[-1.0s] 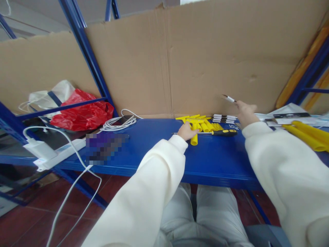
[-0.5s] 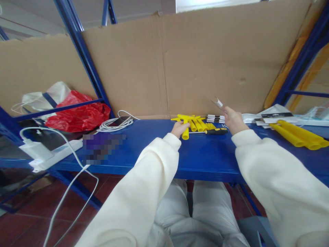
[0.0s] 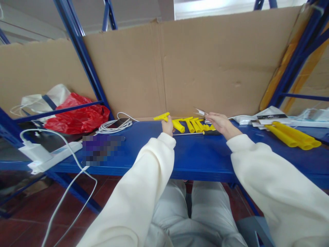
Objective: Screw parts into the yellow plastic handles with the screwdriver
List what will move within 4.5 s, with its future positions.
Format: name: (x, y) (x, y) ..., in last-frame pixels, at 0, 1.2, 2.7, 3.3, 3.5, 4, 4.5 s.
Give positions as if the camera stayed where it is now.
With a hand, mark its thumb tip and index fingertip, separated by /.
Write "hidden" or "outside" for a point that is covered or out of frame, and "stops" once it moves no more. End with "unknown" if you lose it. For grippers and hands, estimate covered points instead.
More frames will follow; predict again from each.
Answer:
yellow plastic T-shaped scraper handle: hidden (180, 121) (185, 122) (197, 130) (199, 131) (201, 133) (201, 134)
black and white card sleeve: (201, 113) (191, 118) (196, 118) (192, 119) (193, 119) (193, 118) (191, 120)
right hand: (201, 117)/(209, 113) (193, 124)/(194, 118) (196, 120)/(203, 120) (195, 120)/(205, 120) (195, 119)/(206, 120) (196, 118)/(207, 119) (197, 119)/(202, 119)

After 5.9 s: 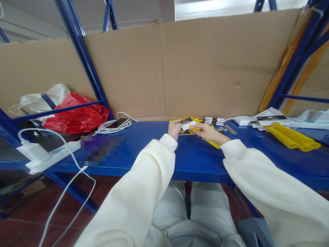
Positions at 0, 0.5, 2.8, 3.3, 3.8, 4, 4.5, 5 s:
yellow plastic T-shaped scraper handle: (204, 137) (206, 137) hidden (274, 132) (284, 132) stops
black and white card sleeve: (188, 124) (189, 126) hidden (261, 121) stops
yellow plastic T-shaped scraper handle: hidden hidden (180, 126) (180, 126) (180, 126) (179, 126) (179, 122) (179, 115)
left hand: (183, 125)/(184, 118) (184, 125)/(185, 120) (185, 126)/(185, 121) (184, 125)/(185, 121) (184, 132)/(184, 128) (184, 133)/(183, 129) (173, 130)/(175, 126) (173, 118)/(172, 115)

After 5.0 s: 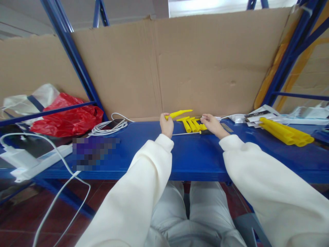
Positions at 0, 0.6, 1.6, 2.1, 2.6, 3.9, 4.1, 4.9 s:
yellow plastic T-shaped scraper handle: (176, 114) (197, 121) (188, 124) stops
flat metal blade: (227, 128) (227, 128) (227, 128) (227, 128) (226, 127) (225, 112) (200, 113) (191, 124)
left hand: (169, 118)/(169, 114) (190, 128)/(189, 123) (184, 129)/(185, 126) stops
right hand: (199, 118)/(199, 115) (209, 115)/(206, 111) (198, 122)/(196, 122) (219, 124)/(226, 124) (220, 124)/(228, 124) (223, 117)/(225, 117) (200, 116)/(207, 119) (189, 129)/(198, 129)

